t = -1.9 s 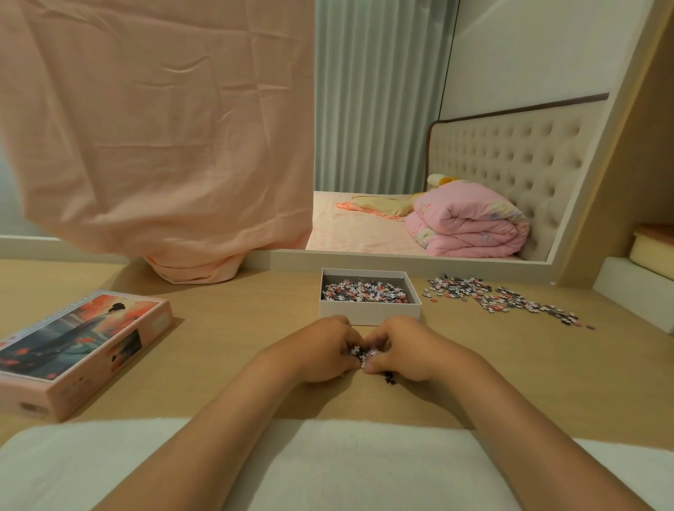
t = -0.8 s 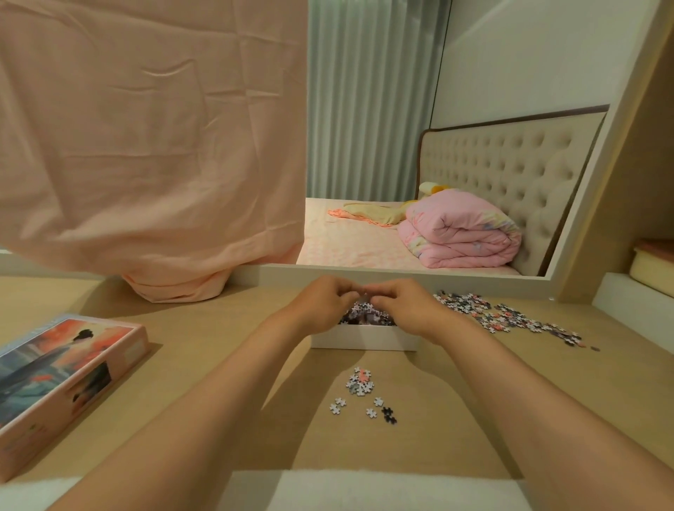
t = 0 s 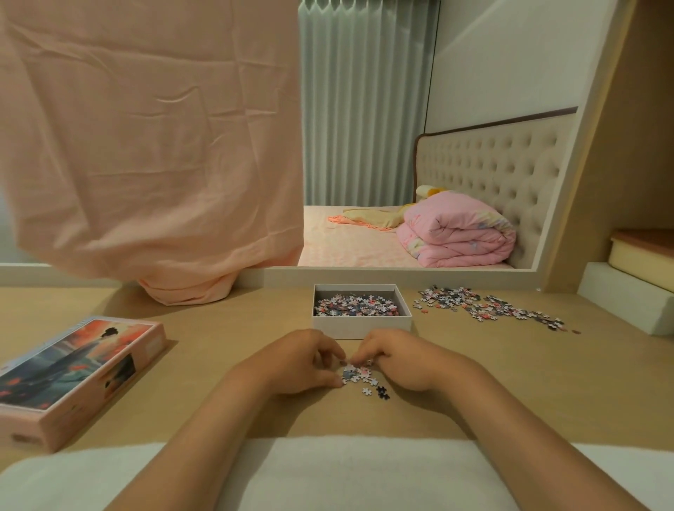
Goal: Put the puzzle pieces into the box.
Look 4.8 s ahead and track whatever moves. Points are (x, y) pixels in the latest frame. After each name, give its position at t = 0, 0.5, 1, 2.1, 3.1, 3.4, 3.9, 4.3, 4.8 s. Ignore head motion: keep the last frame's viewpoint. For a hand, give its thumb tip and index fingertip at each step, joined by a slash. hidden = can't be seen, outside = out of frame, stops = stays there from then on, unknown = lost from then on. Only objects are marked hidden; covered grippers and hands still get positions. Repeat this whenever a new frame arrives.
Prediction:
small bunch of puzzle pieces: (359, 375) (362, 372) (356, 374) (354, 323) hidden hidden hidden hidden hidden
left hand: (345, 379)/(348, 354) (353, 371)/(359, 344) (343, 375)/(357, 353) (355, 331)/(350, 328) (344, 356)/(348, 354) (345, 364)/(346, 354) (342, 368)/(346, 359) (336, 348)/(342, 350) (342, 295)/(348, 292)
right hand: (377, 355)/(348, 360) (365, 383)/(362, 352) (360, 384)/(356, 362) (353, 337)/(359, 330) (361, 353)/(353, 343) (360, 366)/(361, 363) (364, 378)/(350, 366) (356, 364)/(358, 360) (355, 356)/(352, 355)

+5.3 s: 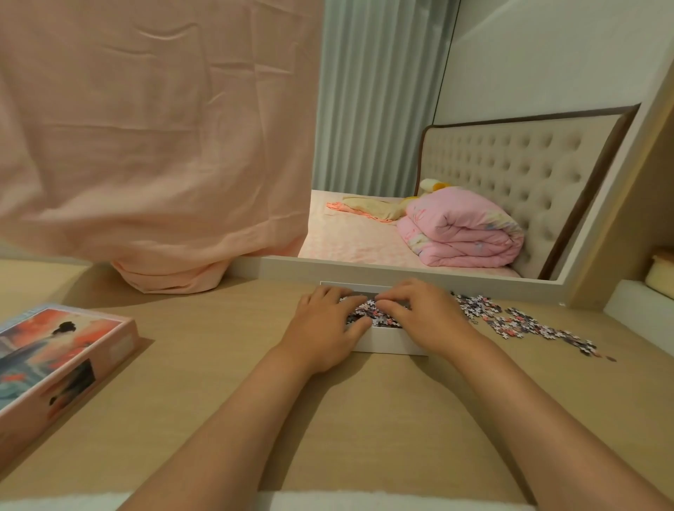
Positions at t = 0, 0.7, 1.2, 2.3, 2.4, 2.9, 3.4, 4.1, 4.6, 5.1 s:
open white box: (374, 322) (374, 322) (374, 322) (374, 322) (374, 322) (374, 322) (374, 322) (374, 322) (352, 321) (483, 361)
large pile of puzzle pieces: (510, 322) (506, 313) (491, 315) (481, 328) (485, 333) (494, 341) (493, 395) (425, 429) (423, 428) (435, 428)
left hand: (369, 312)/(368, 292) (492, 314)/(489, 280) (497, 324)/(461, 292) (471, 300)/(463, 285) (478, 309)/(475, 294) (508, 323)/(496, 300) (508, 363)/(497, 334) (417, 371)/(429, 361) (352, 338)/(352, 302) (447, 403)/(430, 325)
right hand: (378, 299)/(374, 301) (492, 321)/(493, 304) (520, 329)/(523, 315) (487, 310)/(470, 294) (489, 311)/(468, 299) (498, 319)/(486, 301) (496, 347)/(482, 334) (422, 349)/(404, 353) (384, 337)/(372, 315) (441, 362)/(440, 308)

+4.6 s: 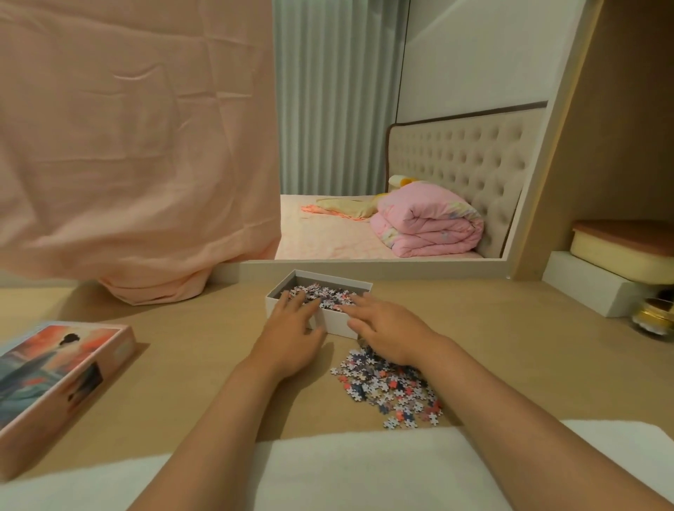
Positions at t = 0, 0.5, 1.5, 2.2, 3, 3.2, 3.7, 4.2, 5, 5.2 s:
open white box: (319, 305) (365, 304) stops
large pile of puzzle pieces: (388, 387) (397, 385) (362, 365) (374, 365) (372, 371) stops
left hand: (323, 322)/(322, 292) (400, 361)/(386, 302) (338, 311)/(340, 297) (344, 325)/(345, 302) (360, 351)/(366, 341) (360, 351)/(366, 344) (366, 309)/(370, 310) (343, 285)/(356, 273) (339, 297)/(346, 295) (348, 306)/(353, 307)
right hand: (350, 317)/(340, 301) (396, 331)/(394, 288) (366, 328)/(359, 311) (402, 317)/(385, 309) (365, 354)/(358, 339) (364, 354)/(361, 341) (368, 319)/(365, 325) (373, 285)/(365, 284) (357, 304)/(347, 295) (361, 318)/(350, 315)

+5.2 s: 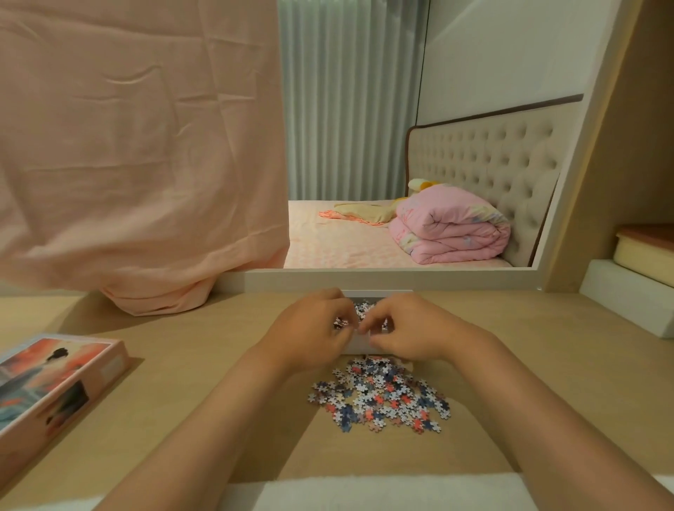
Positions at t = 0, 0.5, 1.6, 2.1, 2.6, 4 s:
large pile of puzzle pieces: (379, 395) (383, 399) (377, 399) (379, 399) (381, 401) (369, 405)
left hand: (352, 323)/(358, 324) (364, 379)/(370, 367) (353, 326)/(359, 312) (354, 357)/(361, 350) (371, 413)/(366, 360) (356, 302)/(365, 299)
right hand: (367, 337)/(355, 332) (375, 379)/(361, 363) (370, 317)/(361, 317) (368, 382)/(349, 361) (395, 421)/(392, 354) (369, 294)/(367, 294)

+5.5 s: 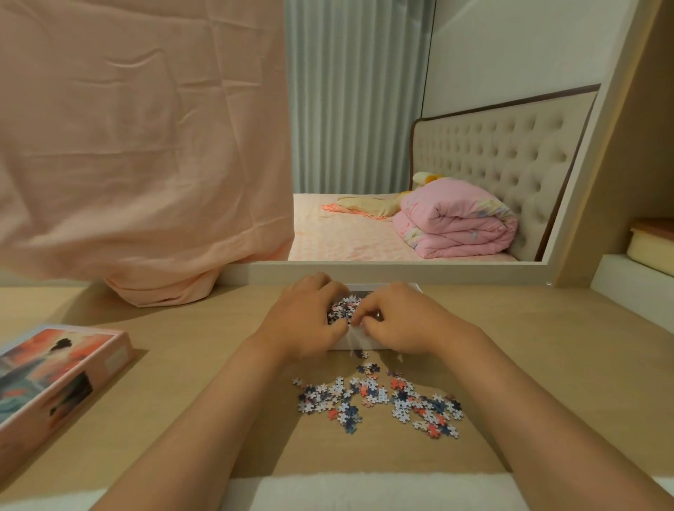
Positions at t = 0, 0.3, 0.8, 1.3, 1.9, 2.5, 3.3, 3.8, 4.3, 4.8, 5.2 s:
large pile of puzzle pieces: (377, 398) (377, 398) (393, 401) (376, 395) (370, 390) (360, 381) (363, 379) (368, 392) (368, 392) (381, 396) (373, 390)
left hand: (345, 318)/(350, 294) (327, 365)/(309, 357) (364, 379)/(360, 353) (364, 381)/(362, 345) (360, 420)/(360, 366) (357, 391)/(361, 361) (350, 356)/(350, 346) (358, 302)/(365, 299) (357, 315)/(371, 294) (376, 399)/(378, 355) (376, 410)/(373, 355)
right hand: (365, 314)/(347, 324) (369, 343)/(344, 351) (411, 377)/(389, 355) (394, 399)/(385, 375) (409, 414)/(403, 391) (359, 394)/(354, 366) (373, 354)/(369, 344) (384, 298)/(374, 291) (385, 314)/(370, 302) (391, 373)/(368, 364) (382, 428)/(371, 352)

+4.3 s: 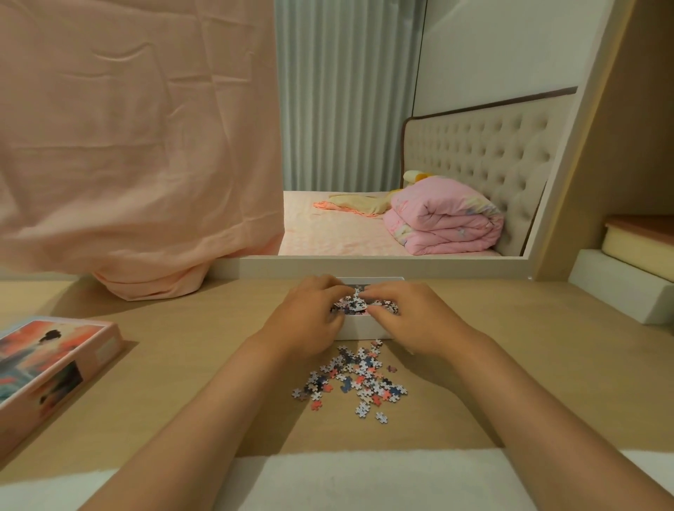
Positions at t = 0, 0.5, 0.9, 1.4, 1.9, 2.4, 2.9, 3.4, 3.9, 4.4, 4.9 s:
left hand: (344, 305)/(357, 286) (361, 384)/(364, 344) (361, 395)/(359, 344) (351, 376)/(357, 356) (356, 365)/(355, 362) (359, 294)/(360, 294) (349, 297)/(358, 293) (350, 319)/(359, 298) (349, 320)/(355, 288) (342, 323)/(341, 314) (329, 381)/(335, 369)
right hand: (371, 304)/(356, 293) (376, 360)/(354, 353) (366, 411)/(357, 341) (347, 383)/(342, 353) (356, 367)/(357, 360) (369, 289)/(368, 285) (371, 292)/(362, 291) (365, 302)/(363, 293) (366, 301)/(368, 297) (361, 340)/(343, 334) (369, 361)/(347, 343)

